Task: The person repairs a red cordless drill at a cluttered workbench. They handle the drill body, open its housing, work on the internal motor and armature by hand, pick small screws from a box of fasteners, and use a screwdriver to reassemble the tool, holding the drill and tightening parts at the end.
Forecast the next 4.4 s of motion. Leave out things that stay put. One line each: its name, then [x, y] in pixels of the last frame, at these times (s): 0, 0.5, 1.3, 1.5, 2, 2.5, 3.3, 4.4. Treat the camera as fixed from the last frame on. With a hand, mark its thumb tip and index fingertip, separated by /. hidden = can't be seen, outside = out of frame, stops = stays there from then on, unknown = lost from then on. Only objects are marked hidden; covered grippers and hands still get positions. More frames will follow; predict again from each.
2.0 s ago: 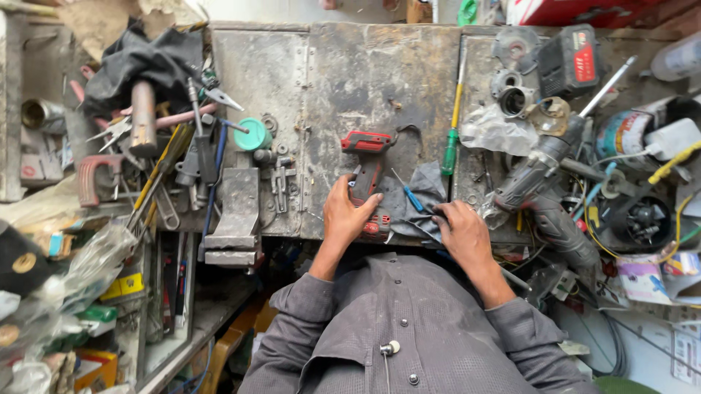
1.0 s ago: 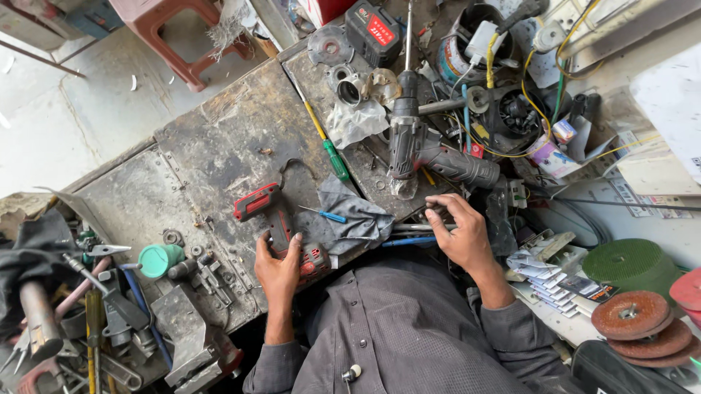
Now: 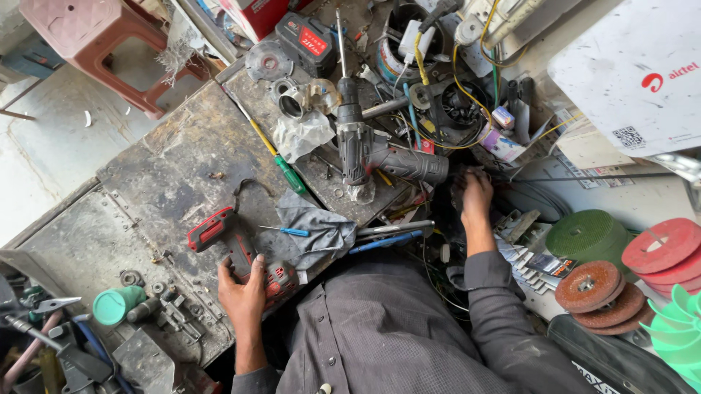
red and black cordless drill: [240, 252] [244, 243] [238, 247] [235, 245] [233, 242] [237, 246] [240, 251] [206, 269]
cardboard box of screws: hidden hidden hidden hidden hidden [447, 182] [477, 193] [454, 237]
left hand: [259, 257]/[235, 258] [264, 250]/[239, 250] [260, 253]/[228, 234] [259, 254]/[228, 234] [253, 252]/[221, 232] [256, 256]/[223, 237] [255, 258]/[224, 238] [304, 296]/[276, 248]
right hand: [468, 164]/[468, 158] [440, 138]/[434, 137] [439, 143]/[435, 142] [434, 139]/[428, 136] [427, 145]/[421, 140] [449, 175]/[462, 159] [483, 221]/[488, 209] [491, 283]/[490, 261]

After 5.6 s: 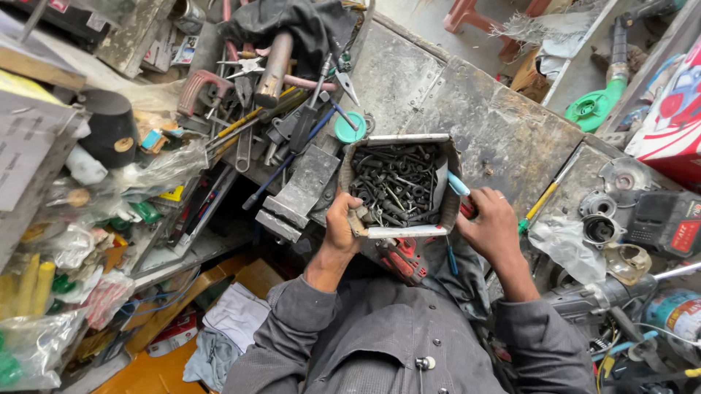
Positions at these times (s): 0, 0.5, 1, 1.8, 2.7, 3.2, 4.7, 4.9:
red and black cordless drill: [422, 243] [441, 244] [442, 245] [418, 251] stops
cardboard box of screws: [400, 184] [440, 154] [440, 150] [436, 144] [433, 136] [434, 133] [414, 154] [414, 154]
small dark screw: hidden hidden hidden hidden hidden hidden [457, 177] [441, 195]
left hand: [356, 198]/[367, 182] [402, 160]/[404, 123] [404, 138]/[410, 110] [410, 122]/[417, 111] [413, 122]/[413, 111] [414, 103]/[406, 98] [412, 136]/[414, 122] [423, 199]/[433, 181]
right hand: [457, 212]/[466, 197] [472, 232]/[492, 228] [483, 228]/[497, 220] [488, 177]/[494, 167] [441, 156]/[445, 148] [437, 165]/[439, 153] [459, 181]/[457, 180] [451, 207]/[449, 205]

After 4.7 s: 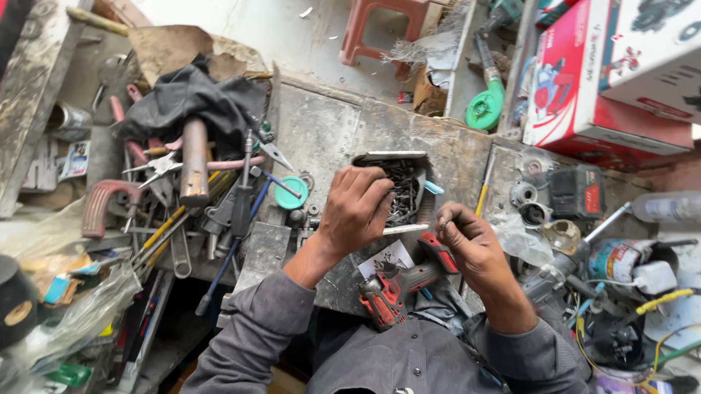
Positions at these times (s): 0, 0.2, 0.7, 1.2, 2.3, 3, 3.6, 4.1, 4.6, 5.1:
small blue screwdriver: [425, 291] [425, 291] [425, 291] [425, 291] [442, 305] [469, 317] [465, 318] [467, 316] [465, 318] [455, 322]
small dark screw: [442, 221] [438, 245] [440, 281] [439, 300] [436, 283] [434, 296] [439, 304] [436, 299] [437, 301] [440, 308]
left hand: [392, 198]/[391, 185] [425, 256]/[431, 238] [430, 291]/[430, 281] [432, 299]/[435, 295] [431, 283]/[435, 278] [425, 291]/[436, 288] [429, 301]/[438, 297] [426, 299]/[439, 298] [427, 298]/[439, 296] [427, 304]/[441, 305]
right hand: [446, 225]/[442, 223] [449, 252]/[444, 250] [446, 291]/[444, 277] [452, 316]/[453, 308] [446, 312]/[457, 306] [491, 333]/[484, 318] [476, 330]/[480, 320] [477, 329]/[482, 318] [475, 330]/[482, 321] [472, 326]/[459, 333]

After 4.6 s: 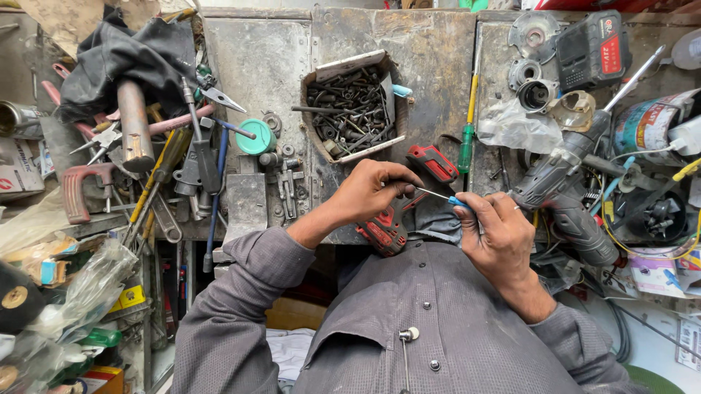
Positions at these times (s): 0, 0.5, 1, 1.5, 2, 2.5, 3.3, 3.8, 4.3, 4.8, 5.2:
red and black cordless drill: [406, 201] [406, 201] [406, 201] [406, 201] [406, 201] [406, 201] [414, 199] [418, 194] [420, 193] stops
small blue screwdriver: [453, 200] [451, 209] [476, 202] [490, 207] [482, 203] [500, 194] [442, 187] [418, 188] [411, 192] [416, 191] [427, 199]
left hand: [407, 188]/[420, 183] [407, 194]/[420, 190] [417, 189]/[418, 180] [420, 193]/[423, 184] [420, 191]/[423, 185] [421, 187]/[421, 179] [400, 197]/[410, 182] [392, 192]/[400, 186] [406, 203]/[401, 182] [417, 206]/[407, 193] [414, 206]/[399, 191]
right hand: [458, 206]/[462, 194] [460, 206]/[450, 217] [486, 206]/[470, 211] [501, 213]/[485, 216] [491, 210]/[478, 211] [507, 202]/[497, 200] [443, 196]/[444, 181] [425, 198]/[421, 183] [416, 199]/[418, 188] [419, 195]/[432, 191] [426, 203]/[446, 209]

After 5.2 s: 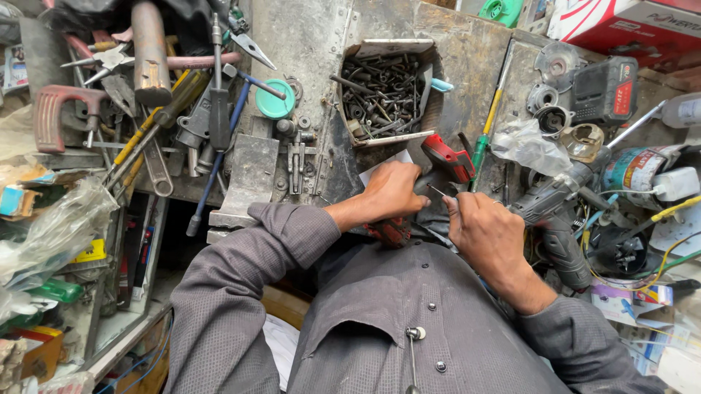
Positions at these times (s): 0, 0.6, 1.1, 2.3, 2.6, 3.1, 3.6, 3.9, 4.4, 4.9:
red and black cordless drill: [422, 188] [425, 195] [424, 194] [416, 197] [416, 196] [416, 198] [415, 195] [414, 198] stops
small blue screwdriver: [448, 198] [456, 213] [452, 212] [450, 219] [462, 220] [445, 219] [445, 209] [446, 216] [458, 220] [444, 214]
left hand: [426, 203]/[412, 186] [431, 211]/[421, 188] [429, 208]/[422, 184] [421, 214]/[417, 187] [423, 216]/[424, 189] [418, 213]/[422, 185] [421, 212]/[422, 186] [416, 212]/[416, 185] [427, 218]/[431, 184] [420, 217]/[428, 193]
right hand: [446, 202]/[465, 211] [459, 209]/[458, 223] [451, 222]/[458, 215] [455, 209]/[447, 216] [454, 215]/[455, 206] [449, 210]/[448, 214] [450, 225]/[445, 205] [450, 206]/[444, 208] [450, 217]/[450, 206] [449, 230]/[445, 214]

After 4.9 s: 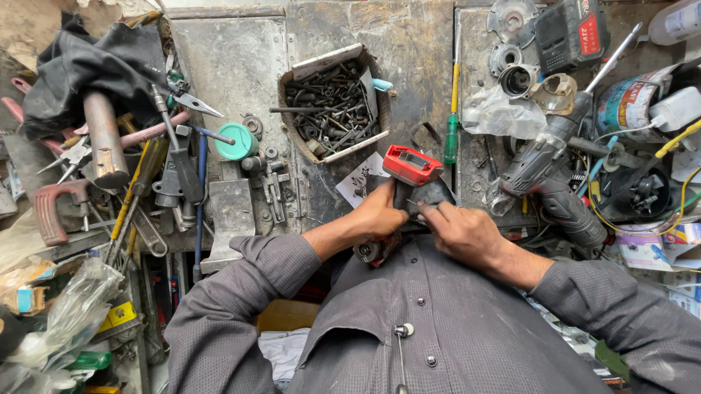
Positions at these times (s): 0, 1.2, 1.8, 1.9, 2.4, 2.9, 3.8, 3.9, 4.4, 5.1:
small blue screwdriver: [423, 208] [421, 219] [429, 217] [441, 223] [436, 219] [422, 218] [425, 219] [439, 226] [432, 222] [418, 204]
left hand: [404, 214]/[410, 187] [407, 215]/[412, 197] [409, 216]/[413, 196] [414, 215]/[415, 198] [412, 212]/[415, 202] [412, 216]/[416, 206] [406, 215]/[408, 209] [405, 217]/[407, 209] [417, 213]/[412, 193] [414, 206]/[417, 194]
right hand: [432, 222]/[423, 207] [424, 223]/[421, 213] [423, 215]/[418, 208] [424, 219]/[423, 209] [418, 210]/[415, 205] [422, 217]/[415, 212] stops

